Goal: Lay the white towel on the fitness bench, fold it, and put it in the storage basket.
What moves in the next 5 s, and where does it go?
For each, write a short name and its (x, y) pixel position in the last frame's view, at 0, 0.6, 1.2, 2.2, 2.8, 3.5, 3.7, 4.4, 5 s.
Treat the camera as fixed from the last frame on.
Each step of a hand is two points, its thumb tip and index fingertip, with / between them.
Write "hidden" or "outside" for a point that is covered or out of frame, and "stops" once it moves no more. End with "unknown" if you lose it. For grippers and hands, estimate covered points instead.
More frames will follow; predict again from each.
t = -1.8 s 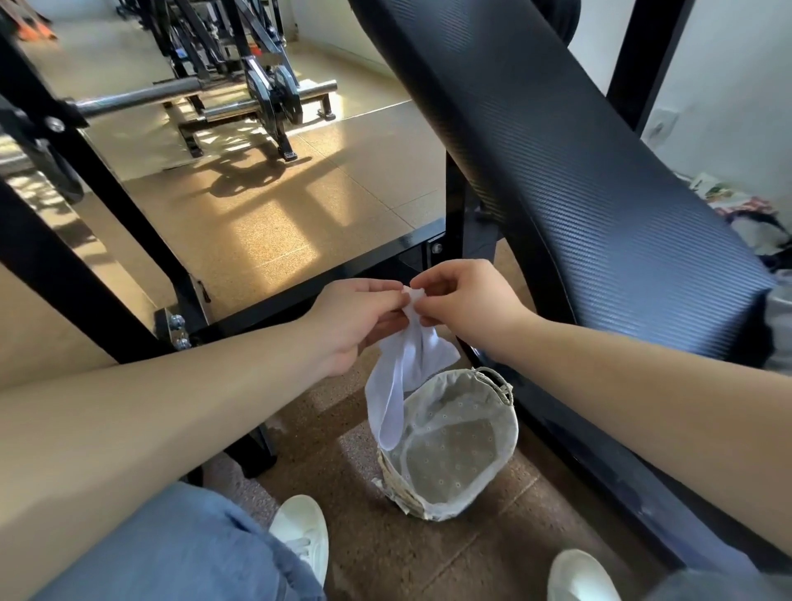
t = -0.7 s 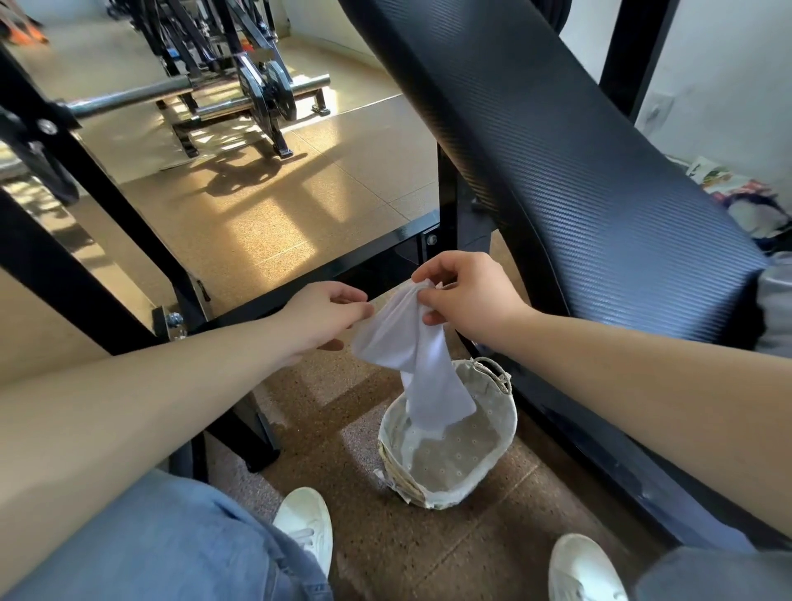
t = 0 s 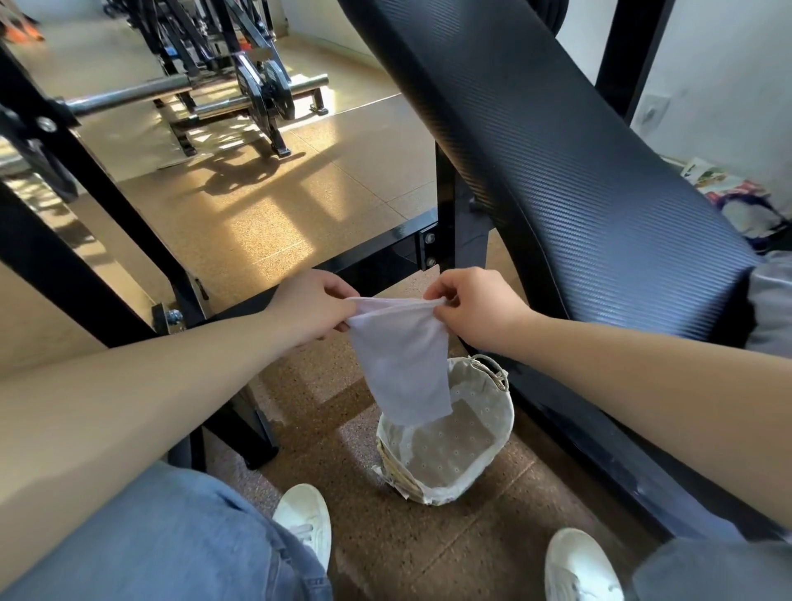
small white towel: (403, 357) (408, 351) (403, 332) (399, 338) (400, 336) (401, 328) (396, 326) (397, 315) (398, 316)
left hand: (350, 306)/(362, 300) (349, 310)/(364, 317) (374, 310)/(372, 310) (369, 325)/(374, 278) (352, 306)/(361, 309) (354, 274)/(347, 259) (350, 275)/(359, 278) (365, 298)/(380, 261) (354, 314)/(375, 278)
right hand: (441, 302)/(427, 300) (431, 287)/(429, 287) (434, 295)/(433, 290) (424, 324)/(424, 280) (439, 310)/(426, 302) (444, 274)/(452, 251) (441, 271)/(435, 275) (429, 304)/(420, 267) (441, 319)/(421, 273)

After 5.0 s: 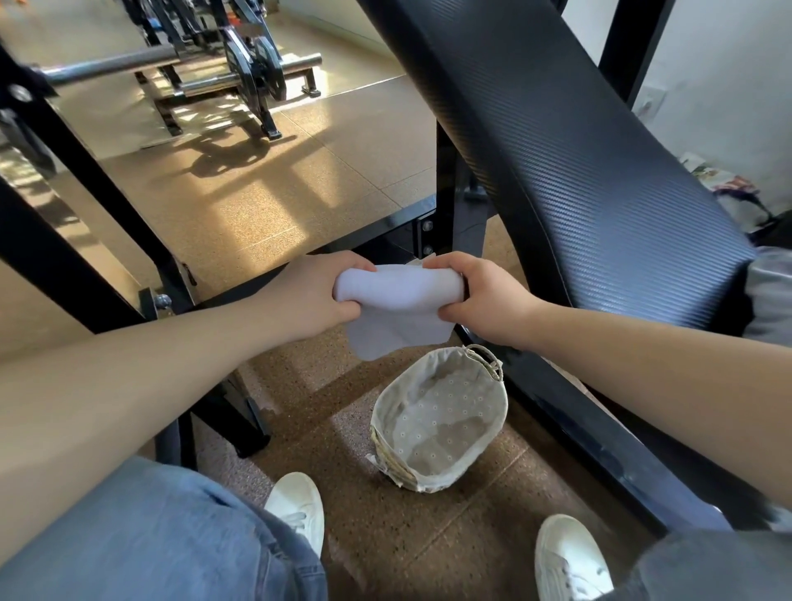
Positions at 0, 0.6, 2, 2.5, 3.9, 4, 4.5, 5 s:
small white towel: (398, 304) (400, 292) (405, 275) (411, 302) (400, 296) (399, 301) (408, 323) (408, 327)
left hand: (353, 302)/(375, 265) (353, 262)/(349, 233) (373, 314)/(382, 261) (362, 311)/(381, 282) (404, 286)/(379, 232) (399, 288)/(379, 231) (433, 303)/(389, 236) (424, 310)/(396, 238)
right hand: (442, 308)/(422, 261) (444, 260)/(445, 249) (450, 298)/(430, 256) (435, 273)/(433, 257) (427, 307)/(395, 247) (419, 316)/(396, 249) (414, 360)/(404, 249) (408, 354)/(394, 253)

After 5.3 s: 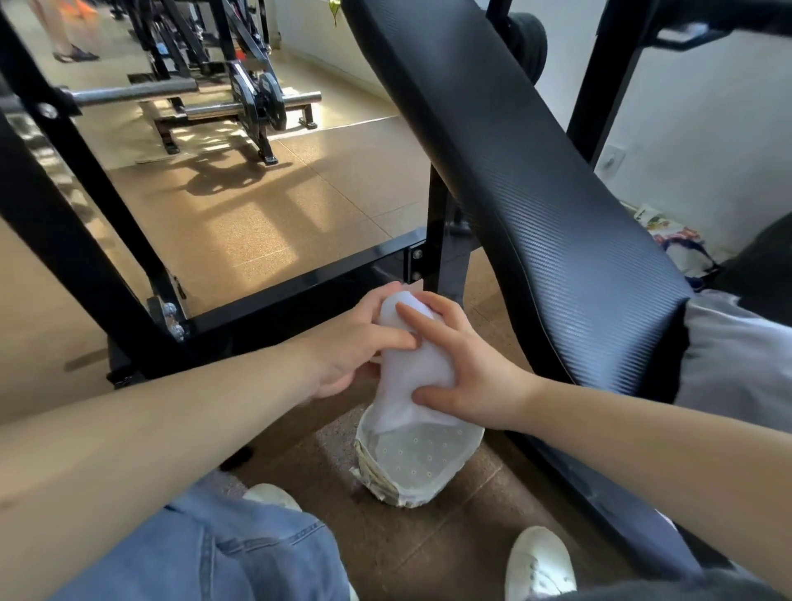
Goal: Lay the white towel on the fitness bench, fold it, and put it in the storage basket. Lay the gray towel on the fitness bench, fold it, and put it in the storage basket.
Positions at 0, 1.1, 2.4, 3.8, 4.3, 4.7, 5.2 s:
small white towel: (412, 364) (418, 441) (388, 433) (388, 433) (403, 457) stops
left hand: (418, 335)/(414, 283) (392, 454)/(388, 429) (380, 438)/(385, 426) (380, 441)/(382, 434) (389, 439)/(399, 403) (427, 427)/(434, 380) (538, 410)/(547, 364)
right hand: (414, 391)/(398, 303) (422, 453)/(408, 402) (386, 457)/(376, 423) (399, 462)/(381, 428) (427, 437)/(414, 397) (458, 427)/(447, 375) (575, 425)/(562, 362)

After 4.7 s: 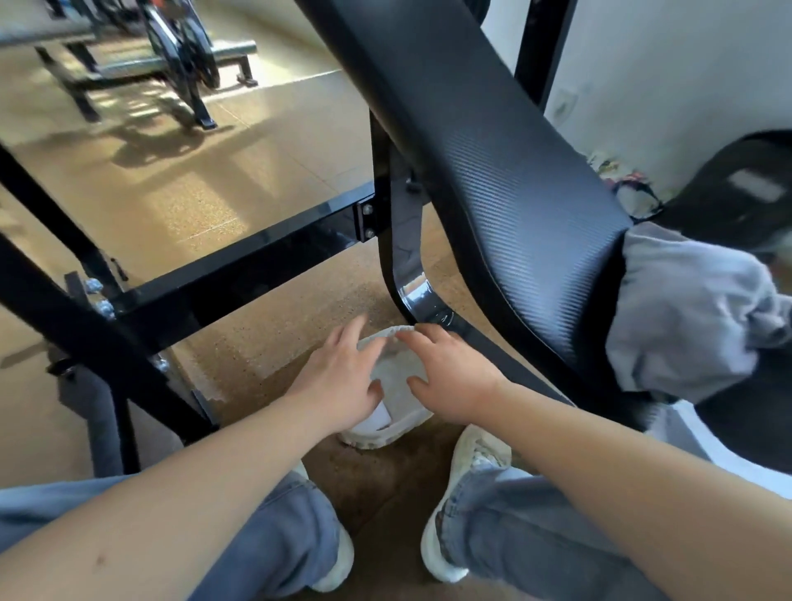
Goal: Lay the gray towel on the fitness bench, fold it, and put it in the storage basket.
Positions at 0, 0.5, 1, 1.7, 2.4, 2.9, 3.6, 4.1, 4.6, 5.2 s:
gray towel: (691, 312) (691, 312) (691, 312) (691, 312) (665, 332) (684, 351) (625, 345) (612, 313) (593, 316) (571, 306)
left hand: (381, 376)/(385, 331) (482, 344)/(489, 299) (616, 351)/(640, 308) (632, 299)/(669, 298) (636, 280)/(660, 282) (758, 300)/(725, 300) (680, 335)/(737, 272) (634, 226)/(661, 206) (713, 237)/(701, 162) (629, 254)/(652, 199)
right hand: (411, 373)/(398, 324) (514, 353)/(500, 293) (693, 355)/(689, 298) (652, 391)/(687, 296) (775, 278)/(772, 256) outside (747, 319)/(727, 272) (728, 303)/(718, 262) (715, 200)/(702, 162) (648, 344)/(622, 263)

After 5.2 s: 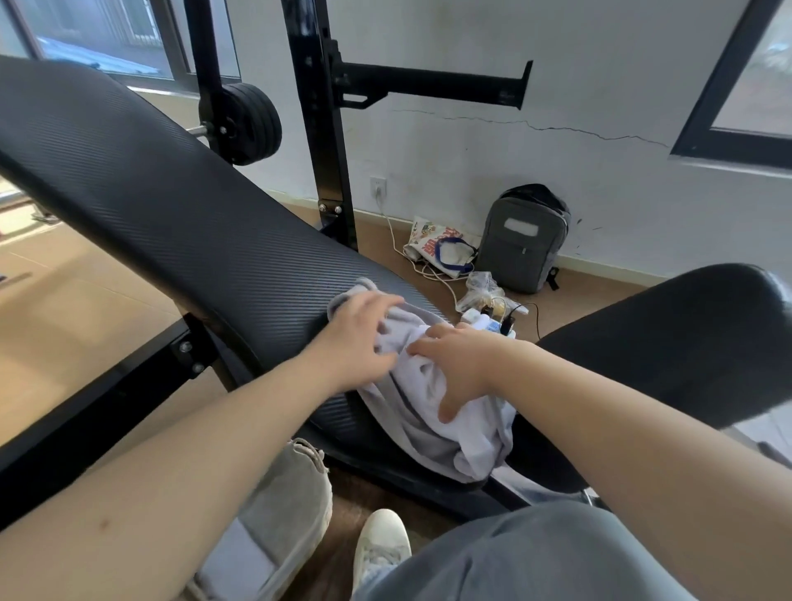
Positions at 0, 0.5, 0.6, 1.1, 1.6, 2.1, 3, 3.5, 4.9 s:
gray towel: (390, 390) (413, 380) (414, 382) (375, 347) (369, 350) (375, 400) (347, 370) (335, 360) (289, 288)
crumpled white towel: (455, 403) (468, 397) (471, 391) (485, 379) (477, 382) stops
left hand: (396, 348)/(401, 297) (425, 418)/(405, 378) (420, 406)/(399, 381) (335, 336)/(318, 328) (334, 340)/(336, 323) (329, 341)/(312, 294) (285, 281)/(302, 279) (288, 316)/(301, 298) (109, 202)/(110, 205)
right hand: (440, 418)/(407, 347) (474, 367)/(454, 357) (482, 362)/(465, 351) (488, 370)/(486, 331) (400, 342)/(407, 304) (345, 321)/(325, 314) (374, 264)/(361, 244) (379, 252)/(359, 239) (307, 161)/(297, 156)

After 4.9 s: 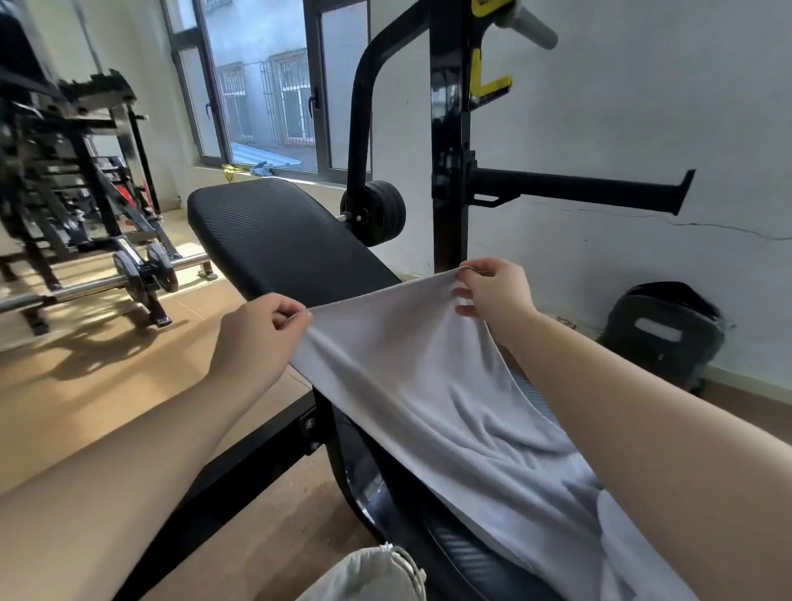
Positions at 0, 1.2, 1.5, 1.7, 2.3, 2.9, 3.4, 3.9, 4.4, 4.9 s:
gray towel: (452, 409) (348, 335) (350, 334) (346, 332) (383, 356) (383, 356) (383, 356) (396, 358) (384, 349) (396, 360)
left hand: (305, 307)/(303, 308) (230, 244)/(243, 237) (223, 262)/(248, 249) (230, 260)/(252, 239) (306, 292)/(313, 271) (452, 404)/(461, 379) (543, 526)/(551, 495) (551, 565)/(535, 560) (525, 504)/(535, 508) (527, 516)/(542, 506)
right hand: (466, 273)/(458, 268) (364, 242)/(360, 228) (357, 237)/(345, 231) (338, 235)/(339, 222) (394, 278)/(406, 270) (502, 389)/(513, 363) (605, 564)/(580, 527) (582, 478)/(585, 448) (567, 452)/(556, 423) (623, 437)/(612, 416)

